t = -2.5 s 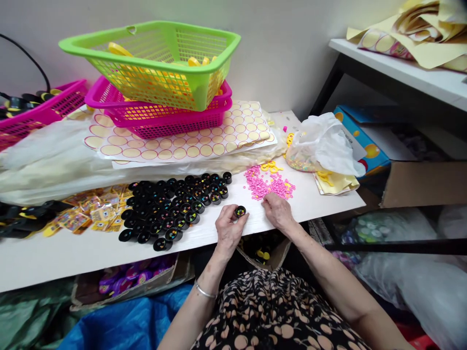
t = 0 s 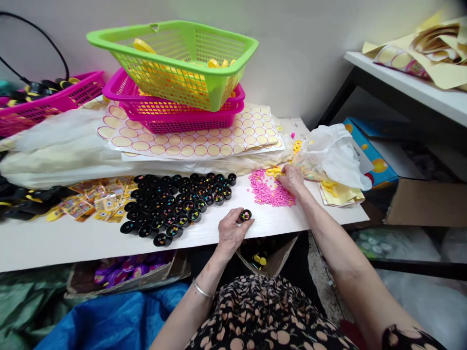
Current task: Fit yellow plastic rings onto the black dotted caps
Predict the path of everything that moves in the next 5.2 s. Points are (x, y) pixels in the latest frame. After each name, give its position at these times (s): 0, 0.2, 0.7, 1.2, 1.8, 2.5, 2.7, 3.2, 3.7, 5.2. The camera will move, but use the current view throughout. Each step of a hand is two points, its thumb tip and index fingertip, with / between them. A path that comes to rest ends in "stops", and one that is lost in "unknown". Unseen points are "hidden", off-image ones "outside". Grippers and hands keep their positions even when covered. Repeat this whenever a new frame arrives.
black dotted cap: (245, 215) (245, 215) (246, 216) (246, 216) (246, 218) (247, 218) (247, 218) (249, 216) (249, 217) (253, 231)
yellow plastic ring: (278, 174) (279, 173) (252, 227) (251, 230) (247, 214) (250, 215) (250, 215) (251, 211) (249, 216) (255, 229)
left hand: (251, 220)/(246, 210) (249, 223)/(242, 207) (250, 224)/(249, 223) (247, 227)/(243, 223) (243, 210)/(242, 209) (246, 210)/(248, 210) (247, 210)/(248, 210) (248, 210)/(249, 210) (247, 208)/(250, 213) (260, 236)/(258, 227)
right hand: (278, 176)/(281, 174) (279, 176)/(279, 176) (259, 230)/(252, 234) (247, 236)/(246, 229) (245, 221)/(248, 217) (247, 219)/(247, 217) (246, 220)/(247, 216) (248, 215)/(248, 207) (249, 207)/(249, 217) (264, 251)/(255, 222)

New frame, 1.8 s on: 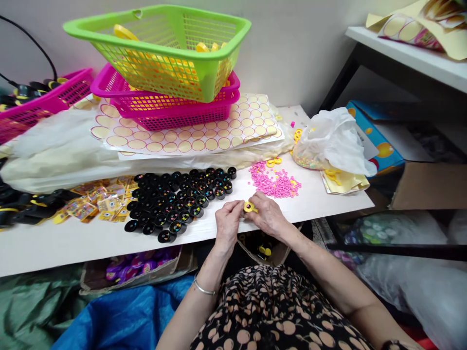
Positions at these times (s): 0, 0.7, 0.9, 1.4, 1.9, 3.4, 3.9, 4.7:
black dotted cap: (247, 211) (249, 210) (249, 210) (250, 208) (251, 210) (255, 223) (268, 240) hidden
yellow plastic ring: (249, 207) (251, 208) (251, 207) (253, 204) (251, 208) (257, 221) (270, 238) (269, 243)
left hand: (244, 203)/(244, 202) (247, 203)/(249, 203) (248, 203)/(250, 203) (249, 203)/(251, 203) (248, 201)/(252, 205) (263, 228)/(260, 219) (269, 240)/(275, 234) (273, 247)/(275, 247)
right hand: (247, 213)/(250, 210) (249, 212)/(249, 210) (248, 213)/(249, 209) (250, 208)/(249, 199) (250, 200)/(251, 210) (267, 243)/(257, 214) (271, 257)/(256, 225) (263, 255)/(255, 237)

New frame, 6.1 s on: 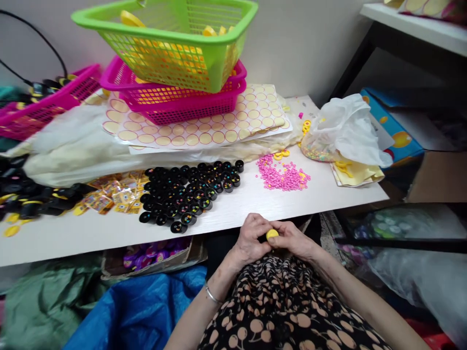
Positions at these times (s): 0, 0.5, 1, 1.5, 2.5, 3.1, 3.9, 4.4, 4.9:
yellow plastic ring: (272, 235) (271, 247) hidden hidden hidden hidden hidden hidden hidden
black dotted cap: (178, 227) (178, 227) (175, 233) (256, 201) stops
left hand: (276, 243)/(278, 233) (187, 232)/(165, 233) (186, 230)/(170, 226) (258, 205)/(256, 198) (261, 203)/(260, 196) (262, 205)/(262, 199) (260, 205)/(261, 201) (259, 204)/(260, 197) (259, 204)/(259, 197)
right hand: (270, 243)/(261, 234) (269, 242)/(265, 241) (261, 233)/(261, 230) (305, 188)/(300, 188) (301, 193)/(298, 195) (262, 196)/(259, 200) (261, 199)/(259, 204) (288, 161)/(286, 161) (285, 154)/(284, 156)

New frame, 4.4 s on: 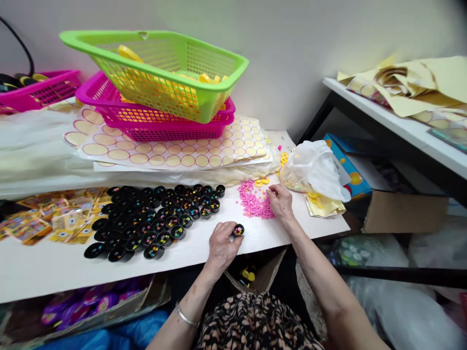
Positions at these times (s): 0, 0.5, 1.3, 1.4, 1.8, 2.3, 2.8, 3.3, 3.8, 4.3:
black dotted cap: (238, 230) (238, 231) (240, 230) (240, 230) (240, 230) (235, 234) (240, 233) (240, 235) (241, 234) (252, 261)
yellow plastic ring: (263, 181) (263, 182) (259, 237) (258, 238) (253, 229) (240, 230) (242, 229) (241, 232) (241, 232) (253, 259)
left hand: (240, 235)/(241, 227) (239, 235)/(240, 228) (243, 236)/(243, 228) (243, 236)/(243, 228) (245, 237)/(243, 229) (235, 239)/(238, 229) (238, 226)/(239, 233) (241, 222)/(240, 229) (243, 228)/(243, 233) (263, 273)/(260, 257)
right hand: (269, 191)/(268, 191) (267, 184)/(266, 186) (263, 230)/(267, 236) (260, 232)/(264, 233) (251, 234)/(250, 227) (242, 234)/(241, 235) (240, 233)/(240, 236) (242, 222)/(238, 228) (242, 223)/(241, 229) (249, 237)/(251, 248)

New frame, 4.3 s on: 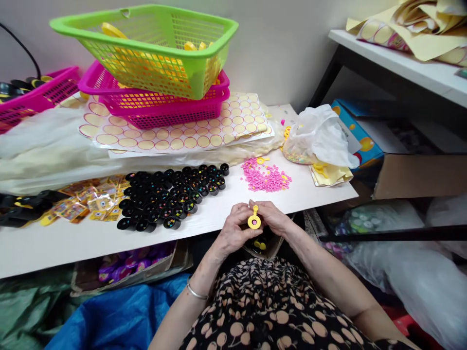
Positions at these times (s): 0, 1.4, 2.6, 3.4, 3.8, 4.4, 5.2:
black dotted cap: (254, 225) (258, 236) hidden hidden (254, 238) (253, 236) (246, 230)
yellow plastic ring: (254, 222) (259, 233) (257, 237) (253, 235) (254, 234) (254, 232) (248, 228)
left hand: (264, 233)/(261, 221) (267, 245)/(267, 233) (266, 247)/(266, 240) (263, 245)/(261, 239) (264, 247)/(262, 236) (263, 244)/(261, 230) (256, 242)/(254, 219)
right hand: (250, 204)/(253, 215) (263, 248)/(246, 224) (256, 248)/(247, 231) (251, 246)/(244, 227) (256, 245)/(244, 225) (256, 243)/(246, 224) (251, 229)/(245, 218)

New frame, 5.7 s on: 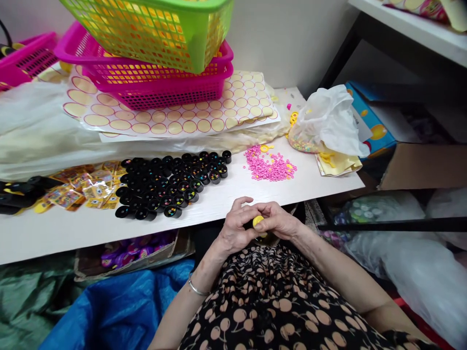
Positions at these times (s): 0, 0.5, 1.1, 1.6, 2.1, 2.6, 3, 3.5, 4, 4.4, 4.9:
black dotted cap: hidden hidden (254, 220) (258, 236) (264, 254) (279, 260) hidden hidden hidden hidden hidden
yellow plastic ring: (258, 222) (258, 223) (255, 218) (267, 237) (268, 253) (281, 257) (286, 256) (289, 265) (291, 275) (293, 277) (286, 263)
left hand: (268, 232)/(267, 222) (267, 231)/(266, 224) (262, 229)/(261, 209) (274, 253)/(276, 235) (274, 264)/(272, 246) (286, 272)/(285, 248) (295, 268)/(297, 243) (297, 277)/(300, 258) (298, 288)/(303, 271) (301, 290)/(302, 272) (293, 277)/(293, 259)
right hand: (256, 231)/(247, 218) (253, 231)/(247, 217) (260, 216)/(252, 210) (263, 250)/(253, 235) (266, 272)/(262, 238) (291, 258)/(286, 249) (290, 253)/(285, 237) (291, 276)/(284, 247) (288, 286)/(276, 260) (288, 284)/(278, 261) (284, 278)/(274, 252)

